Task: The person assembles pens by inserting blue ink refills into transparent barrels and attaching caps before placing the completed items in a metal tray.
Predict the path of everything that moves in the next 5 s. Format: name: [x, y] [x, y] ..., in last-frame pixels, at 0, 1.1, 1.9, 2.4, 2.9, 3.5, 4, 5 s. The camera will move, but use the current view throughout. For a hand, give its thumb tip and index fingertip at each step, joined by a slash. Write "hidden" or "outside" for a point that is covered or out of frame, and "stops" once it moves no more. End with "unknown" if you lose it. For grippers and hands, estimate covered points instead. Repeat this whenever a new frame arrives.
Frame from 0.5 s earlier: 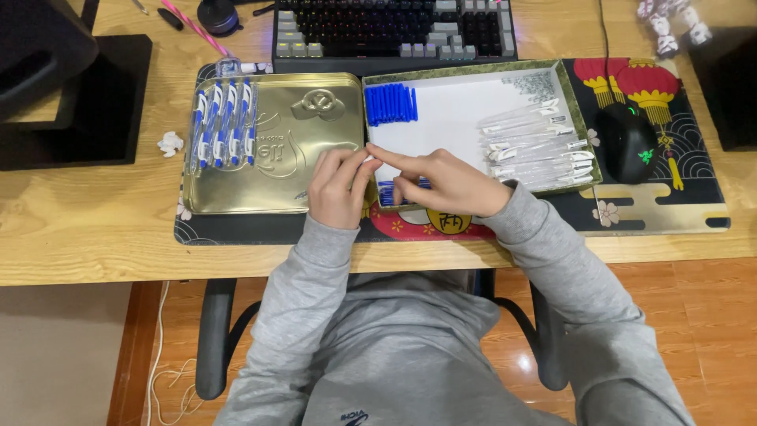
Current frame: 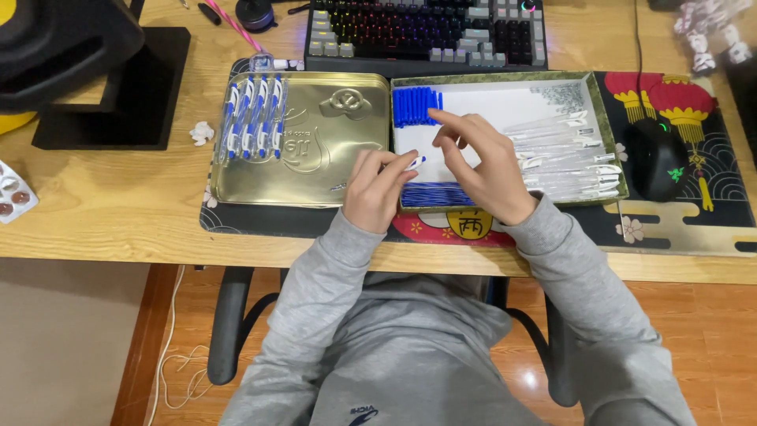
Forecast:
assembled blue and white pen: [384, 173] [382, 163] [313, 117] [289, 107] [290, 109] [297, 102] [295, 93] [295, 116]
transparent pen barrel: hidden hidden hidden hidden hidden hidden [531, 134] [437, 92]
left hand: [413, 167]/[414, 151] [398, 160]/[395, 143] [311, 127]/[318, 122] [299, 125]/[294, 113] [301, 122]/[295, 109] [308, 119]/[298, 107] [313, 111]/[297, 97] [413, 119]/[414, 96]
right hand: [444, 139]/[429, 109] [441, 145]/[452, 94] [433, 145]/[439, 101] [429, 154]/[418, 130] [515, 158]/[512, 144] [524, 151]/[519, 143] [525, 145]/[525, 141] [519, 105]/[529, 118]

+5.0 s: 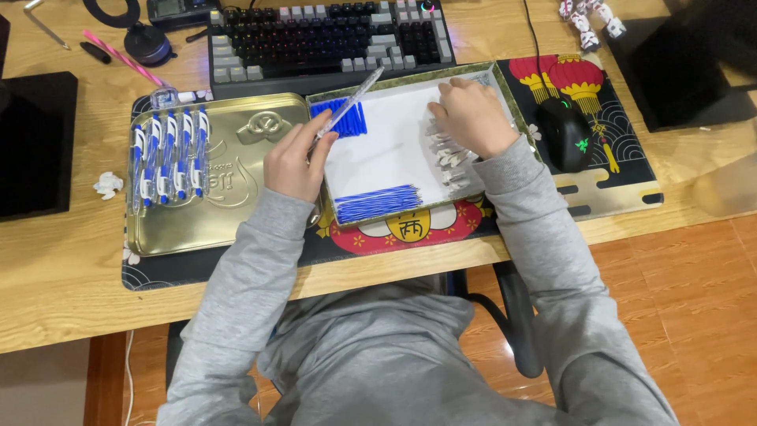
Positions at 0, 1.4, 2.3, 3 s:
right hand: [435, 103]/[447, 113] [436, 105]/[441, 90] [419, 114]/[419, 101] [407, 125]/[409, 125]

